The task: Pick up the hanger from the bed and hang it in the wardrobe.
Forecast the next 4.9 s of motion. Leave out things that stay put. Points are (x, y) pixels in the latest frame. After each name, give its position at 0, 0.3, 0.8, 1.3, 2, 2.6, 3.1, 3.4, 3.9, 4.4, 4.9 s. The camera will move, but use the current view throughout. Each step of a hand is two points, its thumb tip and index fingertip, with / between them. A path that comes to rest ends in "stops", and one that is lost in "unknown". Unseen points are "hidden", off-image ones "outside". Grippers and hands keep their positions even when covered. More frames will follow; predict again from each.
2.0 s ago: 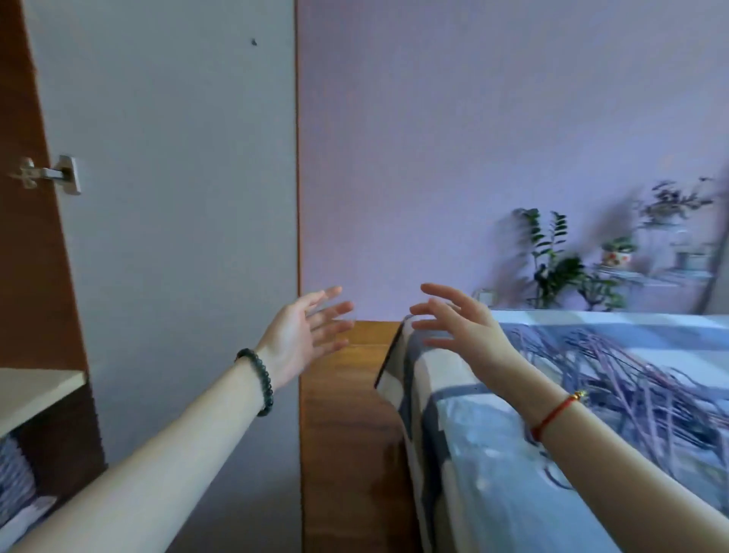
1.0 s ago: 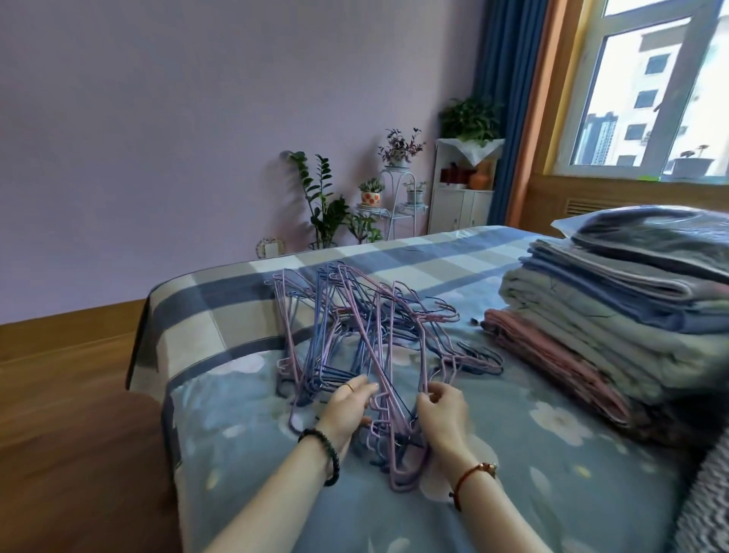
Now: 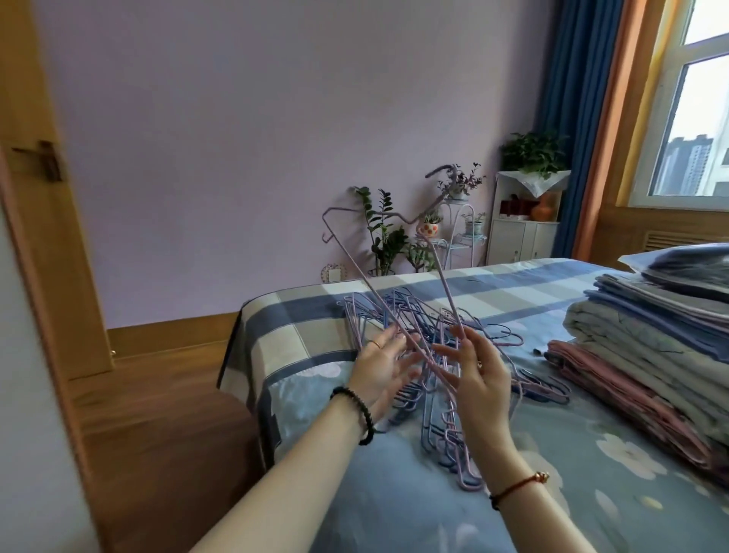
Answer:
pink hanger: (399, 276) (247, 194) hidden hidden hidden hidden hidden hidden hidden hidden hidden
left hand: (404, 336)/(405, 324) (255, 270)/(253, 242) outside unknown
right hand: (461, 340)/(451, 326) (346, 293)/(329, 281) outside unknown

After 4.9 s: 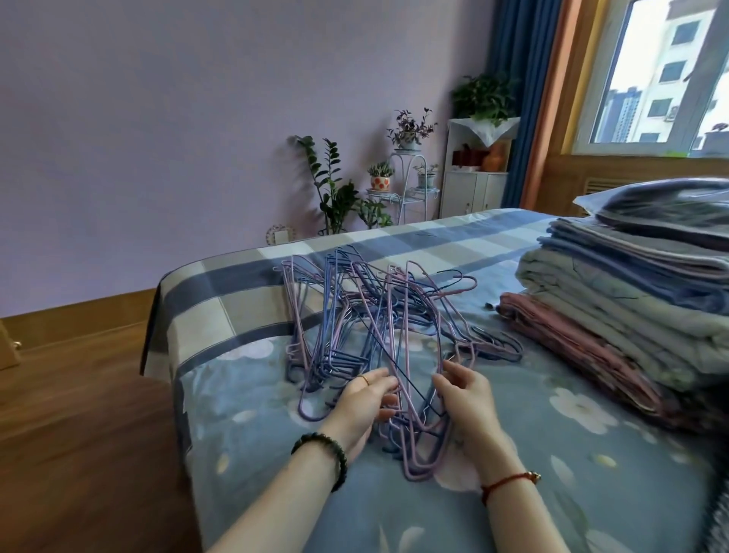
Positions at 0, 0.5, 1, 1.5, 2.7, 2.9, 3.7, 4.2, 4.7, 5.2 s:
thin dark blue wire hanger: (402, 333) (400, 335) (395, 300) (313, 198) hidden hidden hidden hidden hidden hidden
left hand: (394, 381)/(389, 372) (400, 385)/(390, 374) (424, 365)/(414, 357) (313, 270)/(319, 258) unknown
right hand: (431, 376)/(439, 362) (421, 378)/(425, 370) (440, 346)/(429, 330) (398, 297)/(382, 277) unknown

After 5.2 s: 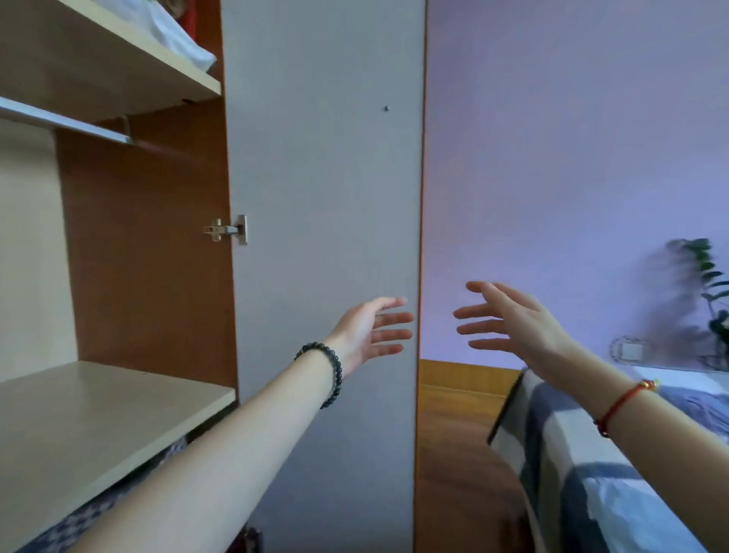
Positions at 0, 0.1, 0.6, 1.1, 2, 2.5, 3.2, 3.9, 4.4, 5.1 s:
pink hanger: hidden hidden outside outside outside (600, 308) (60, 198) outside outside outside
left hand: (393, 301)/(408, 303) (459, 319)/(474, 323) outside outside outside (562, 350)/(571, 335) (88, 254)/(90, 242) outside outside outside
right hand: (479, 285)/(461, 286) (565, 309)/(541, 307) outside outside outside (657, 445)/(664, 387) (174, 298)/(153, 263) outside outside outside

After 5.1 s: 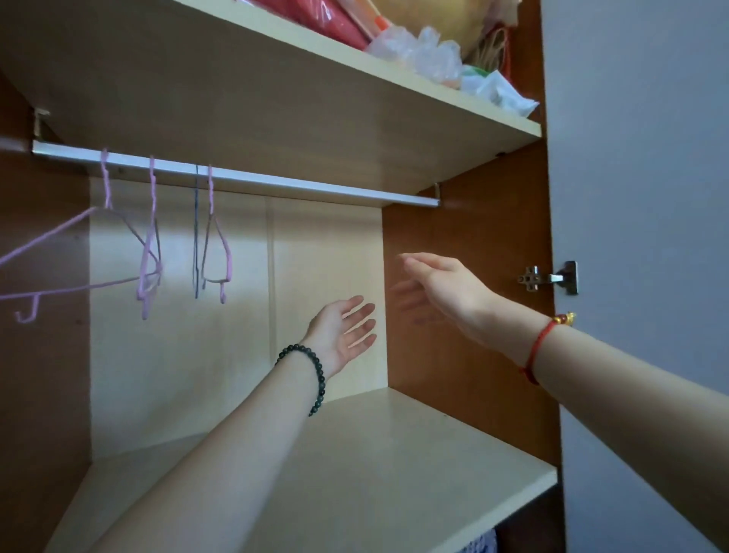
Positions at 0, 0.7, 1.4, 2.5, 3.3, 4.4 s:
pink hanger: hidden hidden hidden hidden outside (286, 242)
left hand: (356, 306)/(366, 300) outside unknown

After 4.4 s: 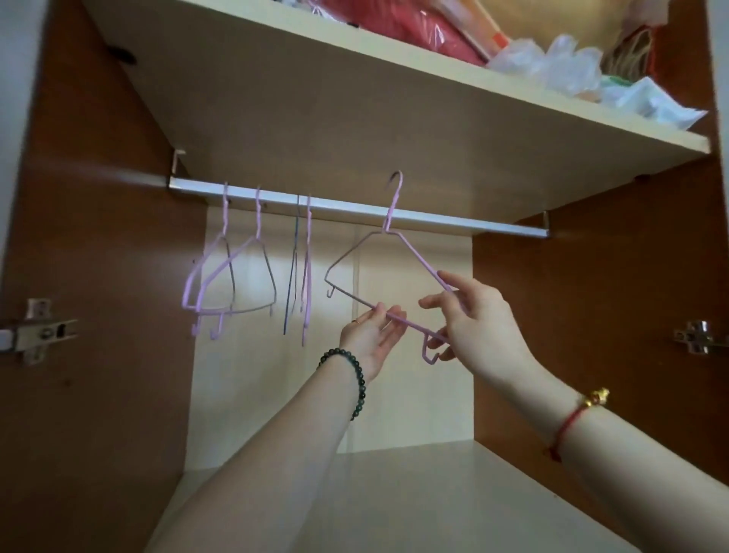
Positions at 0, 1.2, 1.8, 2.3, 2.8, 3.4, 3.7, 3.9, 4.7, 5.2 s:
pink hanger: (390, 279) (217, 279) (215, 276) hidden hidden hidden hidden hidden hidden hidden
left hand: (388, 306)/(392, 306) (222, 301)/(232, 301) (276, 338)/(294, 327) (721, 388)/outside unknown
right hand: (445, 287)/(431, 262) (218, 280)/(226, 264) (313, 271)/(303, 271) outside unknown

